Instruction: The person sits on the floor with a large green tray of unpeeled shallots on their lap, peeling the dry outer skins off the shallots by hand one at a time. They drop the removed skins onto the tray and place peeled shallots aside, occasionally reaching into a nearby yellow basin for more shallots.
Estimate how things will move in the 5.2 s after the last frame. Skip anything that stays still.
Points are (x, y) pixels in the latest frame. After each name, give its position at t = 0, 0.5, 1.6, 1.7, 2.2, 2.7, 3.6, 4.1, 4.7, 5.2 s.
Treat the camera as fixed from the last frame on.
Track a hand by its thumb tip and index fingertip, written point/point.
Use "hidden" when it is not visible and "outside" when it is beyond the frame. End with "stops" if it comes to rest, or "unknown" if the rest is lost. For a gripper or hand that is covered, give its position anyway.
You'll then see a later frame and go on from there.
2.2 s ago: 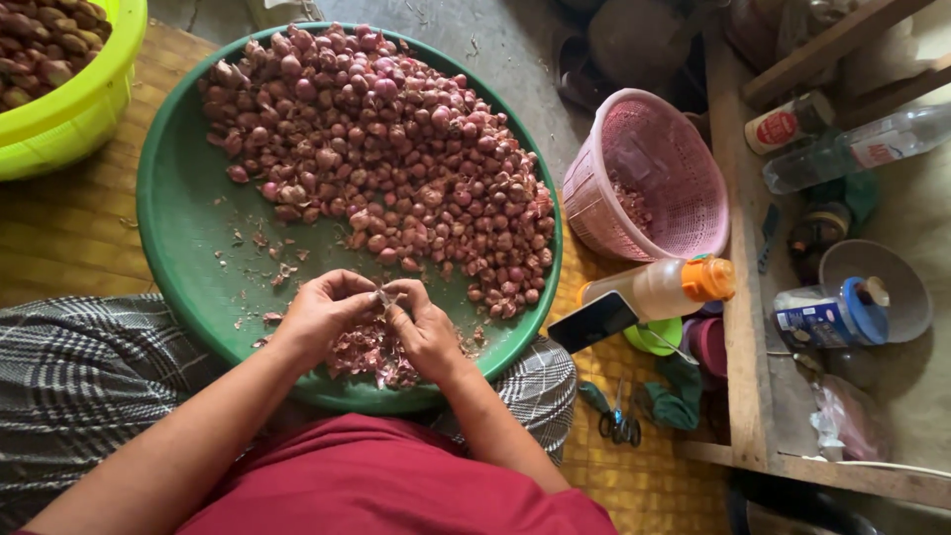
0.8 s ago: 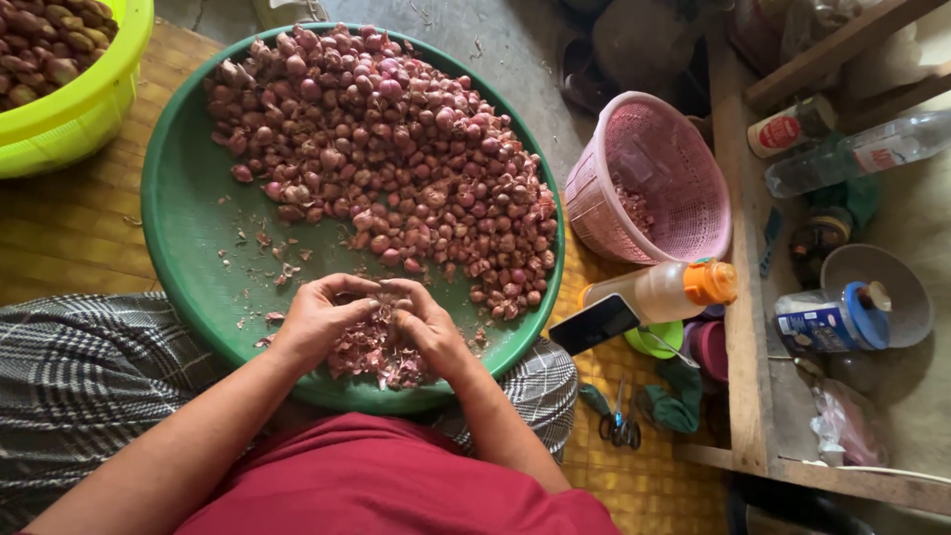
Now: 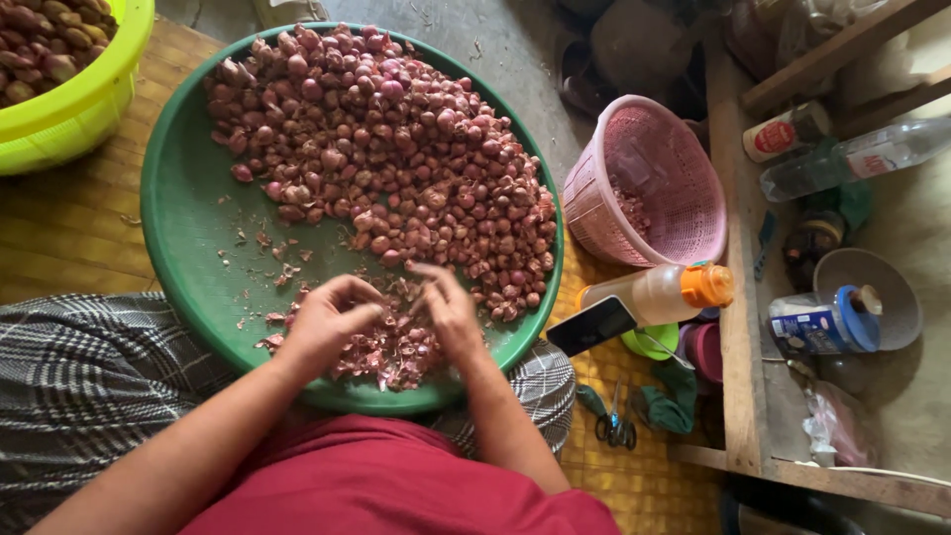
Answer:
small knife: (415, 305) (404, 277) (385, 294) (387, 293) (413, 290) (392, 256) (403, 260) (390, 255) (389, 261) (404, 263)
small red shallot: (367, 308) (382, 291) (379, 303) (383, 298) (376, 297) (363, 288) hidden hidden hidden hidden
left hand: (377, 307)/(379, 301) (386, 298)/(386, 278) (383, 304)/(383, 300) (379, 299)/(377, 297) (377, 301)/(380, 292) (360, 272)/(366, 273) (381, 263)/(391, 257) (380, 253)/(382, 249) (378, 263)/(379, 260) (383, 257)/(382, 248)
right hand: (427, 288)/(415, 269) (393, 284)/(395, 277) (392, 300)/(389, 296) (399, 302)/(394, 288) (409, 292)/(409, 295) (388, 268)/(391, 248) (388, 269)/(394, 267) (393, 265)/(391, 246) (395, 267)/(392, 259) (407, 272)/(401, 249)

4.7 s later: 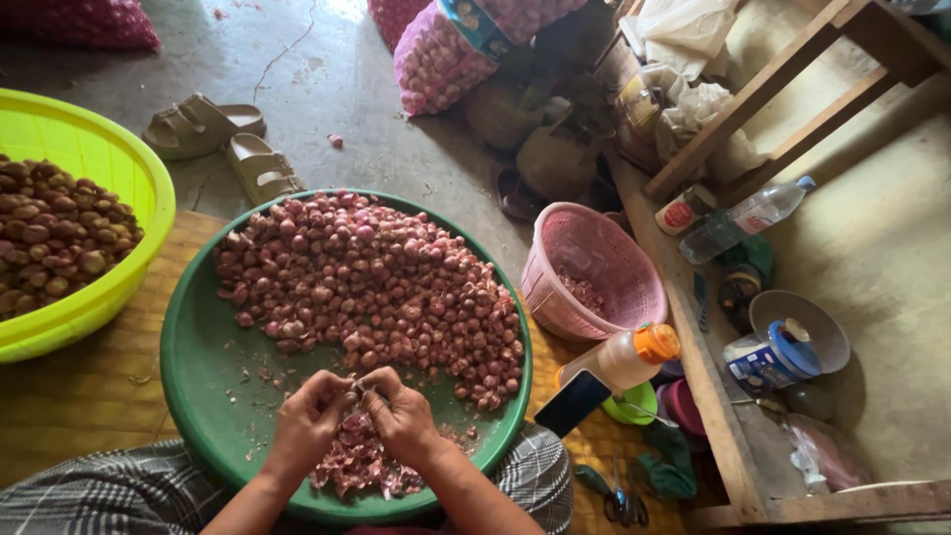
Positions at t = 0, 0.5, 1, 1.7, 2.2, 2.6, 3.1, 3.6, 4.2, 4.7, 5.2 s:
small red shallot: hidden hidden hidden hidden hidden hidden (277, 348) (356, 397) (359, 412) hidden hidden
left hand: (351, 393)/(352, 390) (355, 387)/(353, 378) (357, 392)/(358, 383) (362, 402)/(349, 385) (212, 259)/(190, 258) (264, 325)/(268, 310) (287, 342)/(280, 330) (350, 398)/(353, 392) (365, 413)/(363, 408) (290, 348)/(295, 327) (368, 394)/(372, 393)
right hand: (368, 394)/(364, 387) (380, 397)/(372, 375) (382, 398)/(370, 379) (379, 407)/(368, 390) (406, 394)/(394, 381) (414, 386)/(402, 378) (391, 396)/(383, 385) (370, 391)/(365, 373) (370, 407)/(368, 401) (377, 398)/(367, 381) (354, 410)/(363, 408)

